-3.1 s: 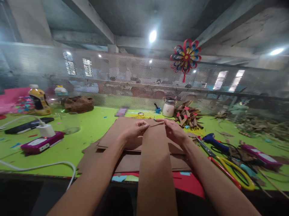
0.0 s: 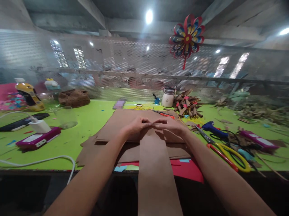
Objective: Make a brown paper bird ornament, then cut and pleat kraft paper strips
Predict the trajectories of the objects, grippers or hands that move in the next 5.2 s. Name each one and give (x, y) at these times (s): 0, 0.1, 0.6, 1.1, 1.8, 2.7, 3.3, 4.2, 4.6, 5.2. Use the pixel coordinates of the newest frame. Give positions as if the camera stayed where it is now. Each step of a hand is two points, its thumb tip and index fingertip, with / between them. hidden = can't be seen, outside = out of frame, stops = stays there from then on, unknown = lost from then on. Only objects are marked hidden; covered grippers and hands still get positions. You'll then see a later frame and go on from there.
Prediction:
long brown kraft paper strip: (156, 169) (156, 168) (157, 164) (157, 164) (159, 165) (159, 164) (159, 162) (132, 118) (144, 163) (143, 164)

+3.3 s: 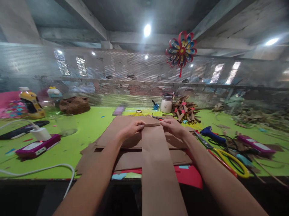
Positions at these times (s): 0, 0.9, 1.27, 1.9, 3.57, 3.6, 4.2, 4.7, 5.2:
long brown kraft paper strip: (159, 169) (132, 124) (145, 170) (143, 172) (152, 169) stops
right hand: (161, 123)/(160, 126) (156, 129)/(154, 129) (151, 136)/(150, 136) (154, 136)/(152, 138) (152, 130)/(155, 138) (152, 130)/(156, 138) (153, 133)/(158, 140) (154, 136)/(150, 131) (154, 131)/(155, 136)

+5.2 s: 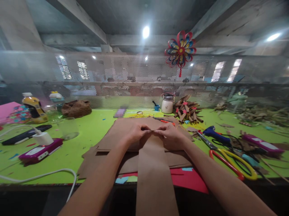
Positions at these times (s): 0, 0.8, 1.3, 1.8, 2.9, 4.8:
long brown kraft paper strip: (154, 173) (157, 171) (158, 172) (158, 171) (158, 170) (154, 164)
left hand: (151, 132)/(152, 132) (153, 135)/(150, 140) (153, 136)/(147, 141) (150, 136)/(146, 141) (148, 132)/(144, 138) unknown
right hand: (155, 133)/(157, 137) (155, 135)/(156, 139) (155, 134)/(160, 139) (158, 133)/(163, 138) (159, 131)/(165, 136) (158, 130)/(152, 129)

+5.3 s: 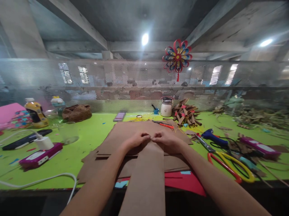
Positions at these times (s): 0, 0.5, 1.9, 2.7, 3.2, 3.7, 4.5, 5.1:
long brown kraft paper strip: (147, 176) (149, 178) (154, 185) (153, 178) (150, 175) (156, 175) stops
left hand: (151, 136)/(151, 139) (147, 141)/(148, 142) unknown
right hand: (153, 141)/(154, 142) (157, 141)/(154, 143) (156, 140)/(156, 138) (155, 135)/(155, 139) (155, 134)/(156, 139) (154, 135)/(152, 137) (155, 135)/(155, 139) (158, 133)/(160, 137)

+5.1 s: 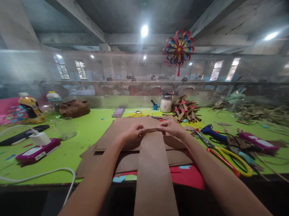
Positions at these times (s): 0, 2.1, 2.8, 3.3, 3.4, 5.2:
long brown kraft paper strip: (154, 171) (147, 181) (165, 177) (160, 174) (158, 173) (154, 170)
left hand: (148, 131)/(145, 134) (146, 139)/(146, 140) (150, 133)/(147, 139) (151, 134)/(150, 137) stops
right hand: (157, 129)/(159, 132) (157, 139)/(156, 141) (154, 134)/(153, 135) (154, 136)/(151, 135) (153, 133)/(154, 137) (153, 133)/(151, 135)

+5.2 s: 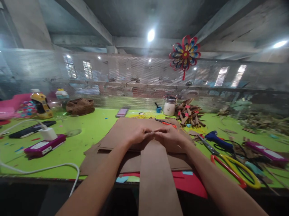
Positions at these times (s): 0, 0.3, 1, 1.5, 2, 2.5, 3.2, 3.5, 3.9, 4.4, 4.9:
long brown kraft paper strip: (156, 173) (151, 173) (164, 177) (158, 178) (157, 177) (157, 172) (166, 172) (170, 176) (162, 185) (153, 187) (156, 185)
left hand: (155, 134)/(154, 138) (154, 134)/(154, 136) (154, 137)/(150, 141) (154, 136)/(148, 141) (150, 134)/(145, 138) (152, 132)/(152, 136) (156, 141)/(156, 138) (151, 130)/(150, 132) (153, 138)/(153, 139) (150, 140)/(151, 142) (151, 140)/(152, 142)

